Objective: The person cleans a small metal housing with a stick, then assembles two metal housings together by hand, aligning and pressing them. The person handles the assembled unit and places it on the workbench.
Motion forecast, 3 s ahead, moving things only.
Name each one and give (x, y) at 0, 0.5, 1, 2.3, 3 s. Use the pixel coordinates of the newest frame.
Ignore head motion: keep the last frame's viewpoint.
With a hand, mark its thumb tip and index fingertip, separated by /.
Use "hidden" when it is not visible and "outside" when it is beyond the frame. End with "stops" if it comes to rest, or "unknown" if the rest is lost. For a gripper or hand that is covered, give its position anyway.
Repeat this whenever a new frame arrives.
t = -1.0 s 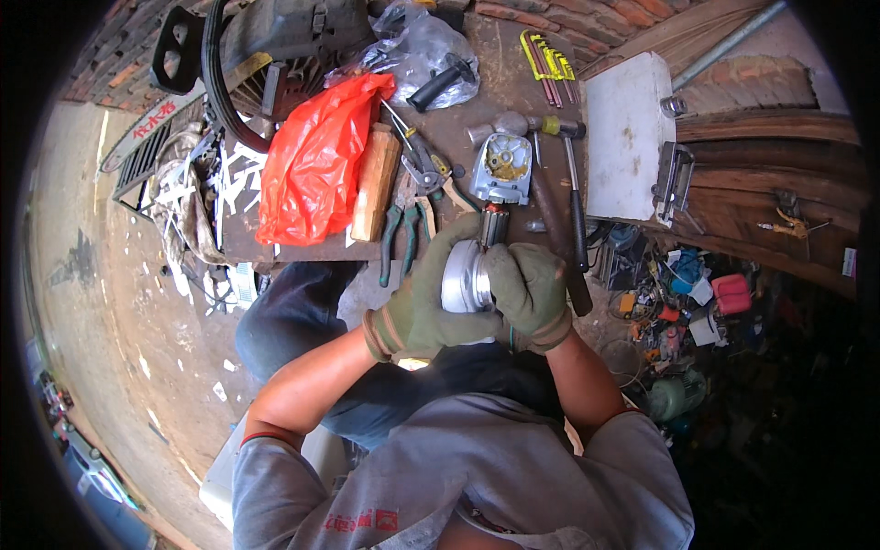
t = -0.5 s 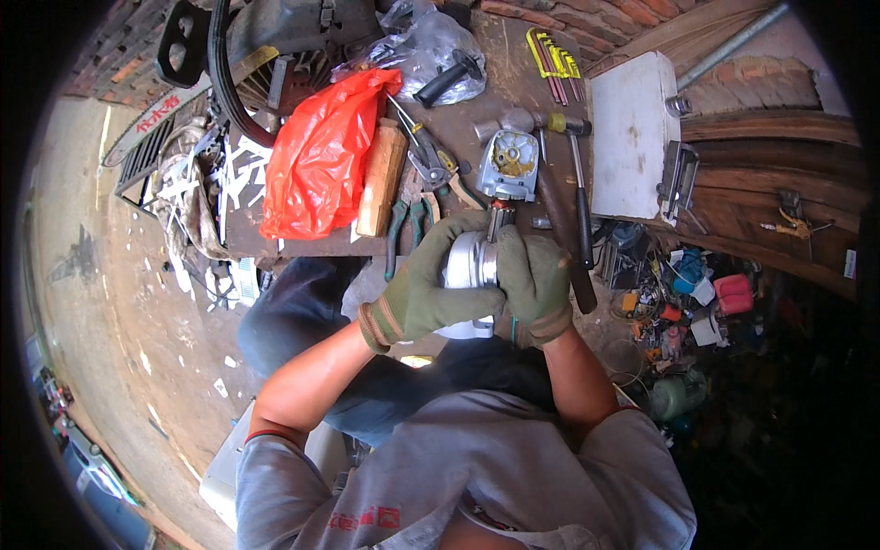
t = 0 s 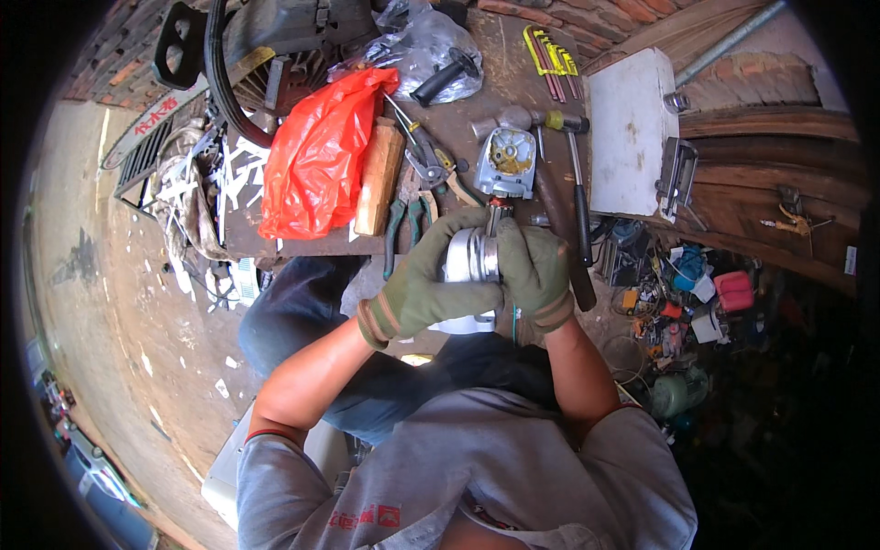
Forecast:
silver gear housing with flared base: (461, 275) (443, 263) (447, 243) (515, 81) (515, 81)
metal flange cover with greasy round gear: (490, 258) (533, 232) (566, 238) (578, 225) (574, 188)
left hand: (494, 305)/(484, 215) (459, 266)/(461, 202) (422, 228)/(462, 212) (448, 105)/(450, 111) (510, 219)/(483, 167)
right hand: (501, 236)/(493, 231) (533, 227)/(546, 190) (570, 235)/(541, 221) (553, 225)/(576, 202) (550, 187)/(562, 172)

